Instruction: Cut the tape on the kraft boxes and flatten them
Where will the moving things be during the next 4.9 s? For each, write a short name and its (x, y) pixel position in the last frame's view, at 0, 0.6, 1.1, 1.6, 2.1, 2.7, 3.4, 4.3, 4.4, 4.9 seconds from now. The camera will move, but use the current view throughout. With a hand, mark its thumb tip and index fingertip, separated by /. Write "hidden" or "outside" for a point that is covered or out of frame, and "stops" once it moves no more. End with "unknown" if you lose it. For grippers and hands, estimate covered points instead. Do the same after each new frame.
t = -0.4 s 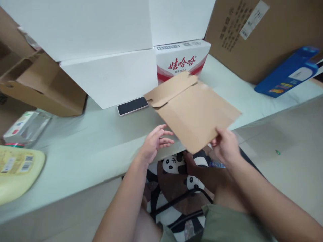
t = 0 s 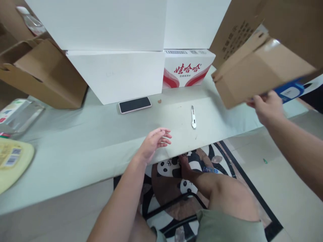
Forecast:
taped kraft box with open flaps: (48, 75) (48, 75) (55, 85) (117, 121) (173, 132) (183, 127) (183, 130) (183, 125) (181, 125) (172, 128)
left hand: (167, 130)/(169, 133) (115, 130)/(125, 132) (71, 138)/(78, 140) (7, 155)/(5, 151) (126, 121)/(141, 123) (163, 123)/(159, 114) (160, 124)/(165, 119) (168, 129)/(163, 136) (166, 125)/(163, 120) (167, 130)/(172, 123)
right hand: (253, 98)/(255, 99) (164, 113)/(166, 109) (32, 92)/(13, 75) (123, 124)/(119, 127) (193, 137)/(185, 131) (207, 138)/(216, 121) (212, 135)/(207, 123) (206, 140)/(199, 128) (200, 143)/(193, 130) (190, 131)/(190, 123)

